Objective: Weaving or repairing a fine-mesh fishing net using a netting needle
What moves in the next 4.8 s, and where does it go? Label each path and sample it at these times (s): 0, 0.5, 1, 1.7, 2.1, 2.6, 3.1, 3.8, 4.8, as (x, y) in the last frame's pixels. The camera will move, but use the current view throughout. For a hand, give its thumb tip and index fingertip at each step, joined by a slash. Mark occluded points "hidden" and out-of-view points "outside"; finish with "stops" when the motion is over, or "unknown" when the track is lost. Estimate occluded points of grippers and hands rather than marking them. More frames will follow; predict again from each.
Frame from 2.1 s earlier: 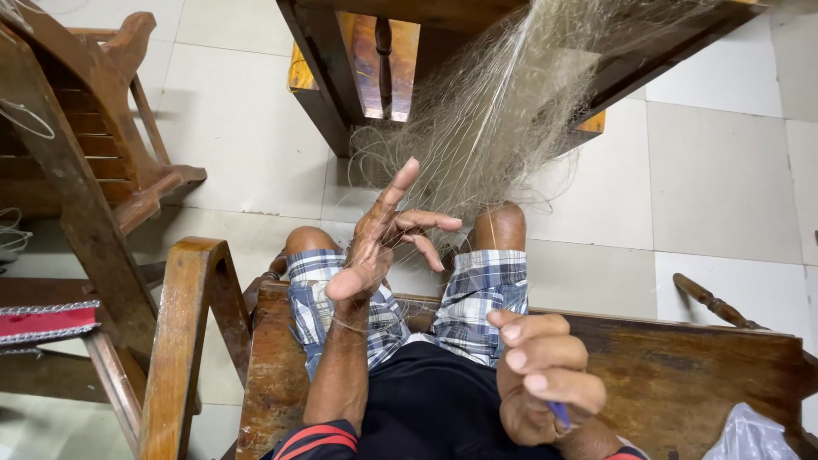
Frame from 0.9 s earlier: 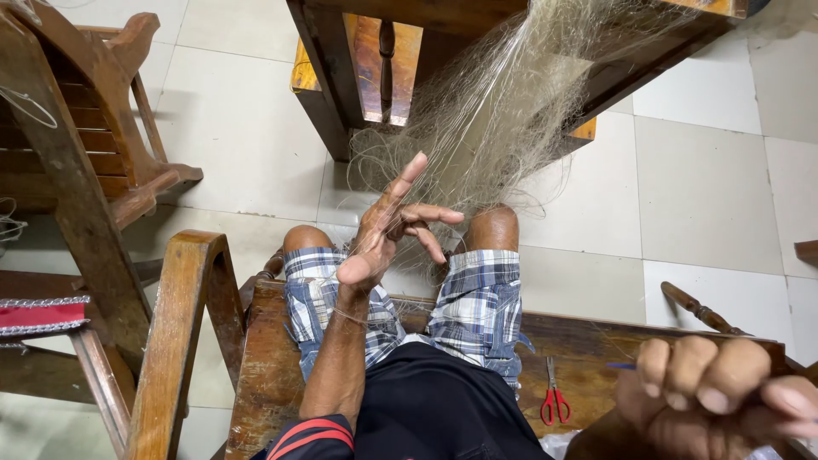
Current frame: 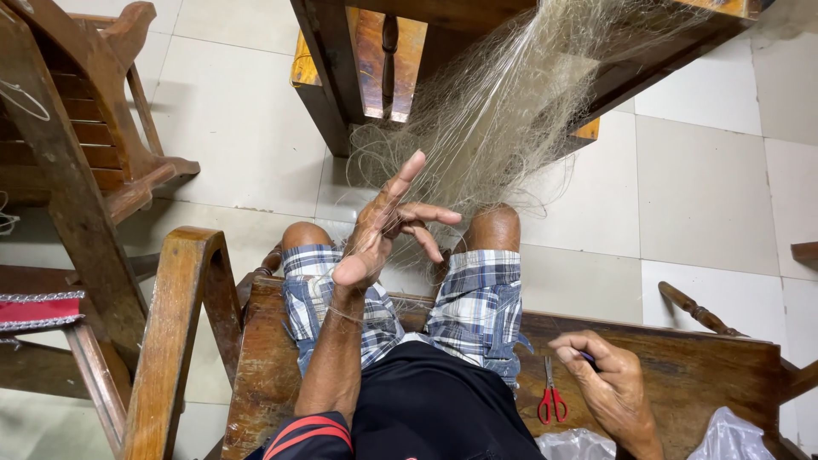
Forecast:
purple netting needle: (585, 359) (712, 376) (668, 364) (757, 368) (704, 363) (560, 306) (515, 329) (518, 327) (531, 316)
left hand: (339, 276)/(414, 172) (344, 280)/(426, 166) (343, 280)/(427, 171) (342, 285)/(426, 176) (338, 289)/(421, 177) (325, 282)/(415, 174) (323, 274)/(407, 169) (321, 270)/(401, 166) (321, 270)/(395, 168)
right hand: (565, 351)/(554, 347) (731, 383)/(691, 376) (795, 408)/(776, 420) outside (802, 367)/(773, 377) (542, 299)/(545, 300) (503, 327)/(499, 336) (508, 316)/(508, 328) (511, 310)/(512, 314)

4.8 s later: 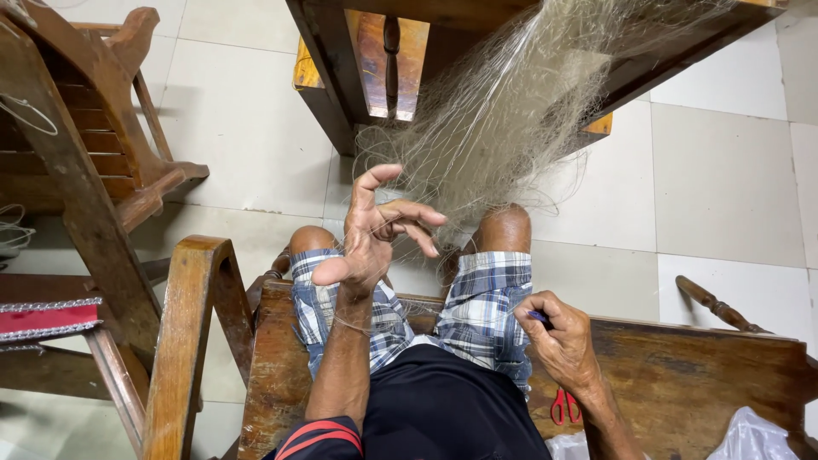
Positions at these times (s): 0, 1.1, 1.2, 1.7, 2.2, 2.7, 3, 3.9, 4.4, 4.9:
purple netting needle: (541, 318) (537, 325) (538, 324) (546, 312) (558, 309) (569, 306) (556, 291) (591, 224) (492, 162) (437, 130)
fine-mesh fishing net: (514, 109) (523, 113) (522, 114) (516, 113) (512, 113) (515, 113) (517, 108) (514, 107) (511, 92) (512, 55)
left hand: (321, 282)/(397, 172) (330, 278)/(386, 144) (329, 281)/(380, 140) (310, 279)/(372, 133) (302, 276)/(371, 127) (292, 277)/(371, 126) (280, 284)/(361, 122) (277, 278)/(364, 121) (279, 274)/(360, 120) (274, 269)/(360, 121)
right hand: (520, 313)/(521, 316) (519, 320)/(518, 324) (521, 319)/(518, 323) (530, 307)/(523, 307) (552, 295)/(535, 286) (585, 288)/(565, 273) (574, 269)/(552, 259) (595, 230)/(592, 213) (505, 151)/(501, 153) (448, 102)/(447, 119)

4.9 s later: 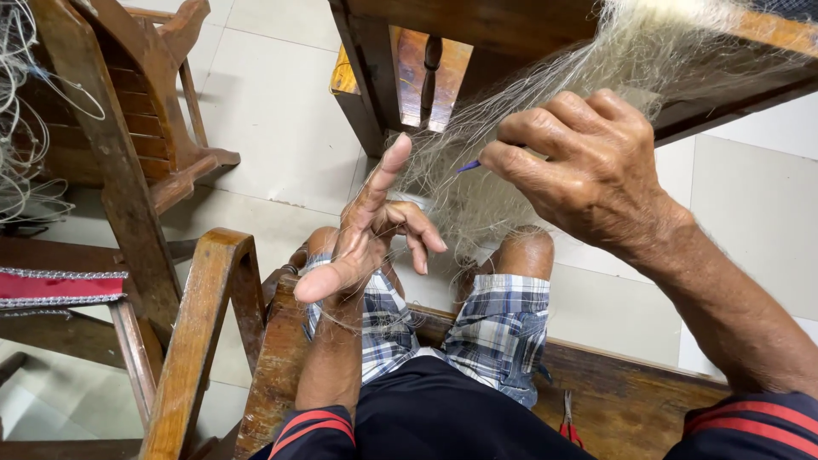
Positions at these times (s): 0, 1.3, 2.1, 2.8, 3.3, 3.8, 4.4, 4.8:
purple netting needle: (481, 164) (467, 182) (460, 196) (507, 222) (614, 392) (511, 392) (446, 391) (430, 418)
fine-mesh fishing net: (569, 96) (555, 69) (548, 80) (546, 123) (554, 136) (564, 139) (570, 145) (568, 143)
left hand: (301, 289)/(401, 143) (291, 258)/(402, 130) (300, 251)/(404, 129) (306, 270)/(408, 139) (309, 273)/(410, 144) (313, 273)/(415, 146) (315, 276)/(421, 143) (313, 273)/(421, 138)
right hand: (496, 138)/(491, 154) (475, 172)/(475, 164) (455, 220)/(462, 171) (497, 263)/(493, 238) (609, 400)/(595, 376) (525, 347)/(512, 316) (432, 397)/(431, 397) (422, 421)/(422, 413)

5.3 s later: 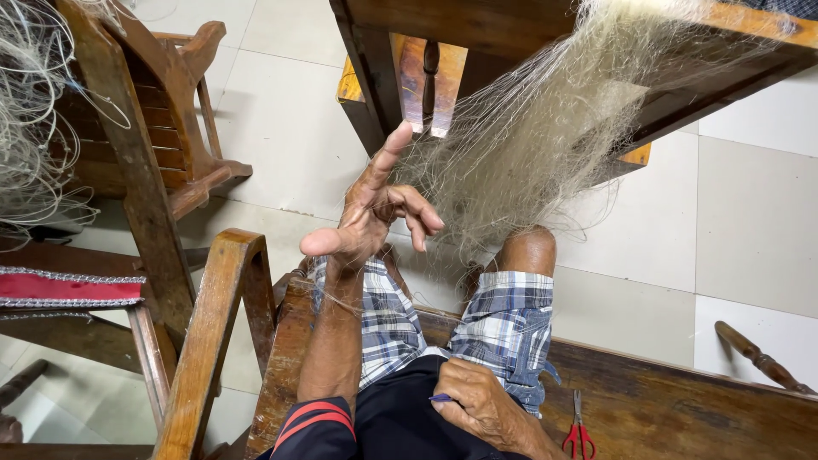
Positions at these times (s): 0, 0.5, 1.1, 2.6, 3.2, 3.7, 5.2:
purple netting needle: (444, 399) (450, 399) (452, 396) (527, 353) (618, 325) (554, 250) (585, 214)
left hand: (305, 250)/(405, 128) (305, 250)/(405, 127) (302, 249)/(398, 127) (297, 240)/(397, 129) (301, 242)/(400, 140) (297, 235)/(381, 113) (285, 229)/(388, 125)
right hand: (433, 398)/(443, 405) (439, 396)/(446, 406) (442, 389)/(452, 404) (517, 355)/(512, 324) (617, 325)/(617, 318) (536, 248)/(535, 229) (575, 220)/(587, 197)

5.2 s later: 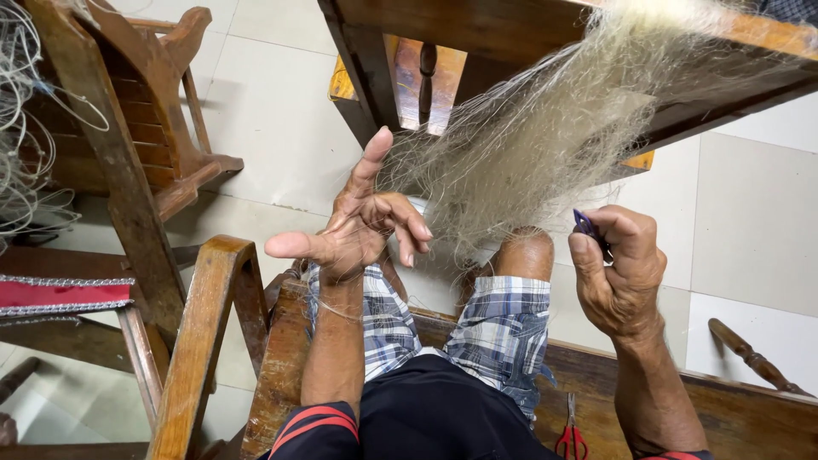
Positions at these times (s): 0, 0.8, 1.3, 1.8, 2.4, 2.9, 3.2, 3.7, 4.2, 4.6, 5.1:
purple netting needle: (591, 234) (571, 241) (562, 247) (561, 251) (561, 251) (593, 255) (592, 255) (585, 255) (522, 246) (488, 228) (503, 238)
left hand: (272, 252)/(383, 137) (280, 248)/(384, 128) (284, 257)/(385, 125) (293, 260)/(396, 133) (298, 256)/(407, 136) (297, 256)/(403, 134) (296, 256)/(400, 134) (311, 260)/(419, 143) (313, 255)/(418, 138) (309, 259)/(417, 143) (322, 252)/(434, 142)
right hand: (580, 239)/(594, 215) (563, 248)/(566, 227) (557, 246)/(553, 230) (557, 251)/(554, 236) (554, 251)/(551, 236) (586, 252)/(583, 239) (586, 255)/(584, 241) (580, 254)/(576, 241) (501, 238)/(496, 212) (467, 227)/(460, 202) (488, 233)/(486, 230)

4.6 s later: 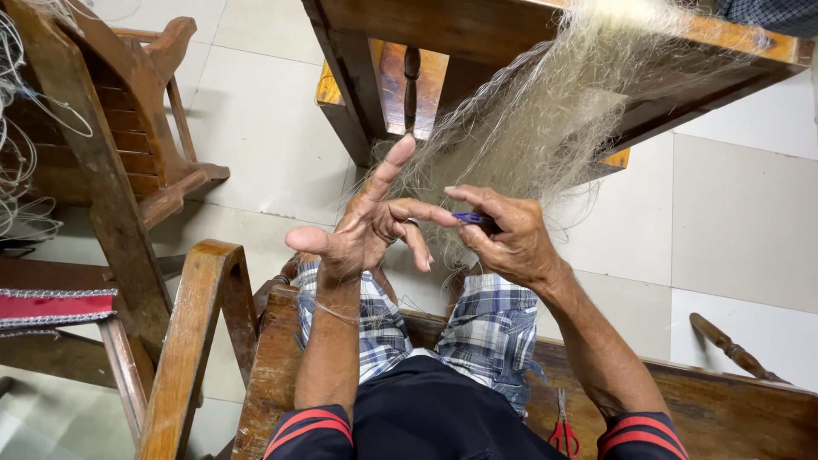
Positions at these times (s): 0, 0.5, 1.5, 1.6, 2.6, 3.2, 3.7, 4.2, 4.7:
purple netting needle: (476, 220) (490, 230) (493, 225) (491, 227) (531, 252) (565, 336) (576, 351) (591, 358) (546, 332)
fine-mesh fishing net: (534, 128) (539, 130) (537, 128) (534, 127) (528, 133) (522, 138) (526, 152) (516, 166) (520, 172)
left hand: (302, 250)/(404, 139) (315, 242)/(420, 137) (307, 258)/(417, 146) (301, 256)/(414, 145) (291, 259)/(404, 140) (285, 253)/(405, 150) (286, 263)/(408, 153) (290, 274)/(411, 155) (294, 280)/(416, 160)
right hand: (455, 219)/(448, 196) (475, 226)/(473, 223) (477, 222)/(476, 219) (477, 223)/(475, 220) (508, 247)/(501, 222) (545, 334)/(539, 320) (564, 352)/(558, 333) (590, 361)/(593, 351) (539, 337)/(544, 330)

